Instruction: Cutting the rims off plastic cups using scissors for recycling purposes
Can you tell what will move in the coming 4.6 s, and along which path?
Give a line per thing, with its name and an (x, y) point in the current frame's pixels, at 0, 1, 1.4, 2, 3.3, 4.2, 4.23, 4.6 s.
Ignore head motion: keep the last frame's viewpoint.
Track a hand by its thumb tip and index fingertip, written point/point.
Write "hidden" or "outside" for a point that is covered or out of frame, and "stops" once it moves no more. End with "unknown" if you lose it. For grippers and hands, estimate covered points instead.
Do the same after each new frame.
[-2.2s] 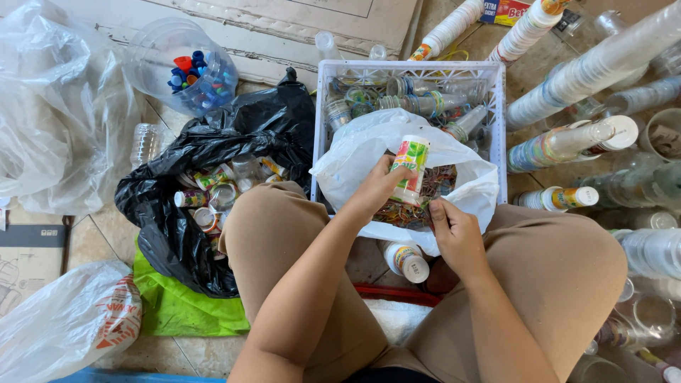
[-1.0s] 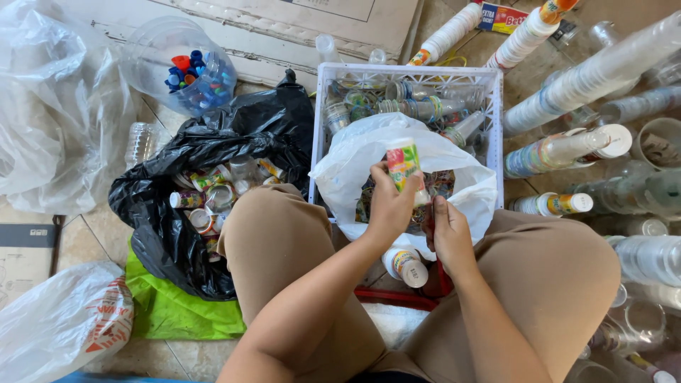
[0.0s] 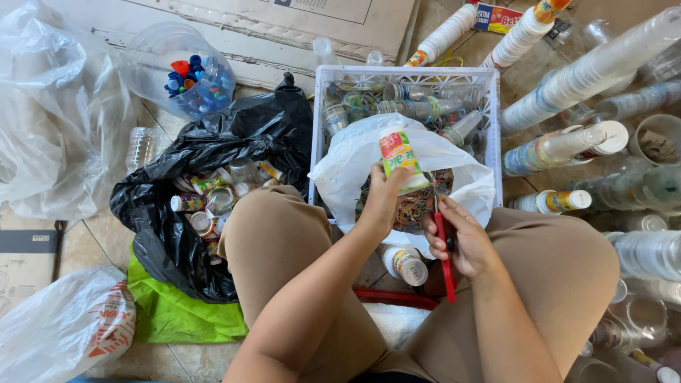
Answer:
green-labeled plastic cup: (401, 161) (400, 163) (408, 162) (401, 154) (403, 154) (398, 152) (397, 150) (415, 173)
red-handled cutter knife: (443, 243) (440, 243) (443, 241) (439, 239) (438, 244) (437, 239) (438, 237) (458, 220)
left hand: (411, 166)/(397, 161) (416, 170)/(388, 162) (414, 173)/(400, 151) (417, 164)/(387, 145) (418, 162)/(388, 141) (401, 157)/(379, 143) (399, 156)/(378, 144) (404, 157)/(395, 163)
right hand: (442, 202)/(430, 199) (437, 204)/(430, 201) (444, 199)/(437, 197) (439, 201)/(429, 197) (437, 203)/(430, 201) (439, 201)/(430, 199) (442, 200)/(432, 199) (439, 196)/(450, 188)

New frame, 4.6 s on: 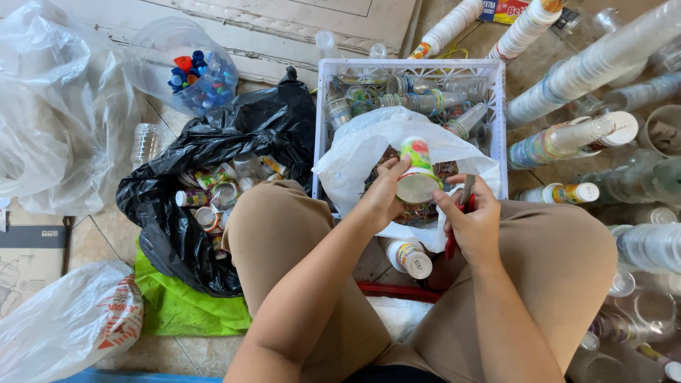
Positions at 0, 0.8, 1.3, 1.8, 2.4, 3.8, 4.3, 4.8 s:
green-labeled plastic cup: (416, 169) (403, 168) (398, 168) (405, 171) (414, 167) (408, 264) stops
red-handled cutter knife: (460, 216) (446, 220) (443, 209) (445, 202) (442, 214) (467, 215) (481, 216) (513, 207)
left hand: (405, 153)/(396, 160) (402, 152)/(387, 155) (400, 148)/(380, 155) (410, 152)/(386, 158) (412, 156)/(388, 152) (399, 299)/(392, 230) (205, 276)/(219, 274) (248, 252)/(236, 246)
right hand: (440, 192)/(451, 184) (452, 188)/(438, 201) (433, 193)/(432, 200) (444, 188)/(435, 204) (438, 195)/(430, 212) (491, 180)/(472, 177) (486, 168)/(493, 158) (508, 170)/(514, 162)

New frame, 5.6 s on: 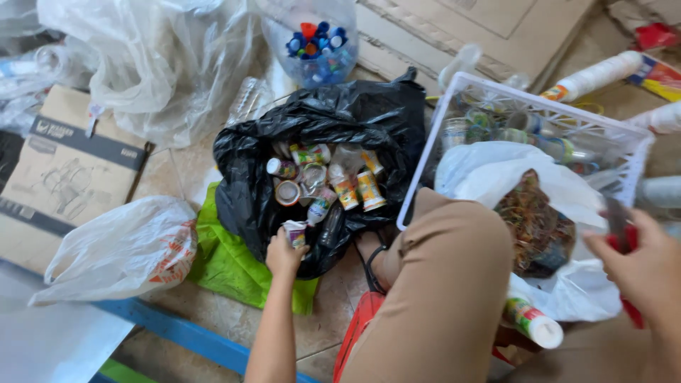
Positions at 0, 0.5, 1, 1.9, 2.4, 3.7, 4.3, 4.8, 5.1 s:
purple-labeled plastic cup: (295, 235) (295, 221) (259, 210) (611, 255) (615, 270) (614, 257) (629, 256) (643, 241) (648, 225)
red-handled cutter knife: (625, 250) hidden hidden outside outside outside (660, 320) (680, 308) outside
left hand: (306, 247)/(282, 228) (299, 221)/(276, 223) (263, 206)/(253, 206) (596, 260)/(623, 226) (649, 274)/(671, 249) (607, 271)/(655, 235) (635, 302)/(666, 239) (603, 197)/(599, 197) (620, 218)/(644, 250)

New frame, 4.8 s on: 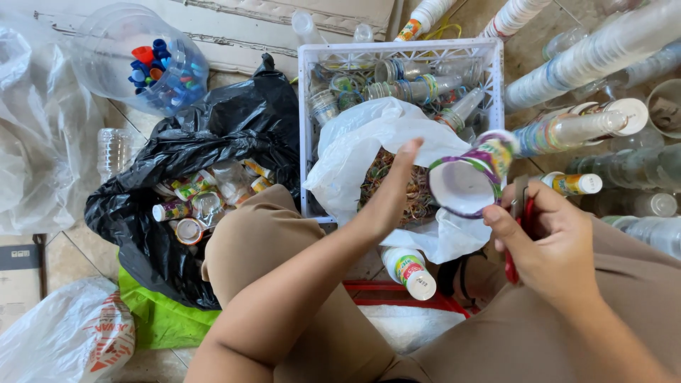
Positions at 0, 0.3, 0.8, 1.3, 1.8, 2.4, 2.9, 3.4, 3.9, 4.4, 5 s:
purple-labeled plastic cup: (476, 173) (469, 159) (439, 148) (440, 152) (445, 151) (449, 153) (446, 155) (436, 151) (428, 146) (435, 139) (424, 143)
red-handled cutter knife: (517, 229) (517, 217) (512, 235) (494, 231) (491, 225) (489, 223) (487, 215) (486, 213) (484, 212) (492, 224) (492, 239)
left hand: (411, 152)/(435, 140) (440, 163)/(478, 183) (434, 194)/(443, 130) (448, 201)/(444, 131) (452, 200)/(441, 127) (454, 203)/(449, 134) (454, 198)/(441, 135) (457, 188)/(432, 129) (455, 180)/(404, 118) (441, 175)/(401, 116) (448, 183)/(432, 138)
right hand: (492, 217)/(502, 211) (482, 219)/(496, 203) (520, 190)/(494, 207) (500, 190)/(487, 217) (497, 185)/(480, 213) (496, 188)/(479, 212) (496, 177)/(484, 224) (491, 178)/(485, 220) (486, 179)/(482, 220) (495, 176)/(483, 209) (488, 194)/(476, 220)

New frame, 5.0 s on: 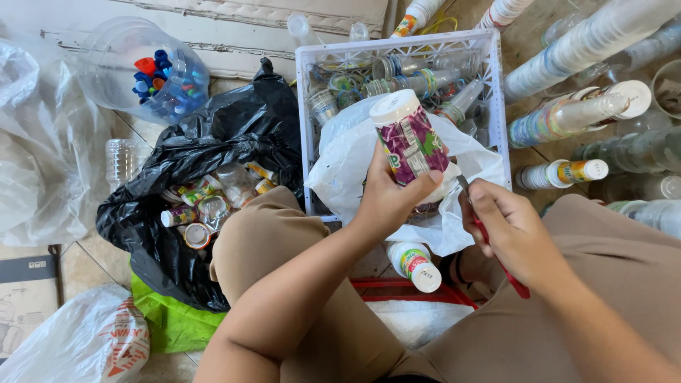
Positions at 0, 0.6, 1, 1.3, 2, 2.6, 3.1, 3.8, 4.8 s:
purple-labeled plastic cup: (413, 143) (422, 152) (397, 126) (377, 118) (416, 139) (407, 141) (410, 138) (400, 130) (414, 132)
red-handled cutter knife: (486, 234) (495, 224) (481, 205) (473, 192) (471, 233) (461, 228) (464, 226) (466, 226) (470, 221)
left hand: (438, 180)/(421, 137) (444, 187)/(422, 133) (429, 151)/(394, 119) (369, 124)/(385, 115) (404, 169)/(410, 111) (403, 162)/(399, 120) (405, 159)/(390, 123) (413, 151)/(387, 119) (429, 151)/(396, 120)
right hand: (479, 190)/(470, 215) (473, 190)/(470, 191) (447, 194)/(454, 199) (445, 184)/(445, 172) (463, 179)/(453, 210) (454, 173)/(444, 209) (455, 168)/(445, 204) (455, 166)/(446, 201) (455, 161)/(450, 198)

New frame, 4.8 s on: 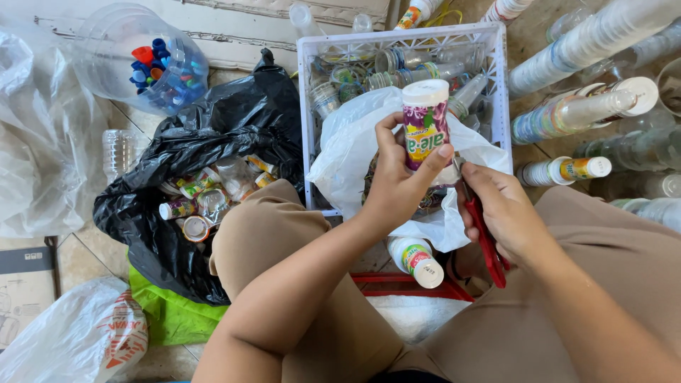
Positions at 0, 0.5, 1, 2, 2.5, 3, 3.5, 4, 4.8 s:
purple-labeled plastic cup: (428, 130) (413, 123) (422, 122) (425, 126) (418, 126) (422, 130) (415, 126) (382, 108) (392, 105)
red-handled cutter knife: (480, 223) (477, 226) (484, 218) (488, 223) (487, 228) (486, 225) (486, 224) (453, 192) (468, 207)
left hand: (443, 150)/(409, 117) (436, 141)/(398, 116) (442, 152)/(396, 106) (447, 158)/(399, 106) (450, 154)/(398, 113) (452, 154)/(398, 113) (446, 151)/(388, 109) (412, 124)/(358, 100) (423, 127)/(375, 90)
right hand: (467, 162)/(460, 199) (463, 165)/(454, 200) (482, 160)/(469, 189) (482, 169)/(472, 172) (482, 167)/(472, 180) (483, 165)/(471, 179) (476, 162)/(472, 197) (433, 204)/(458, 208) (468, 150)/(453, 173)

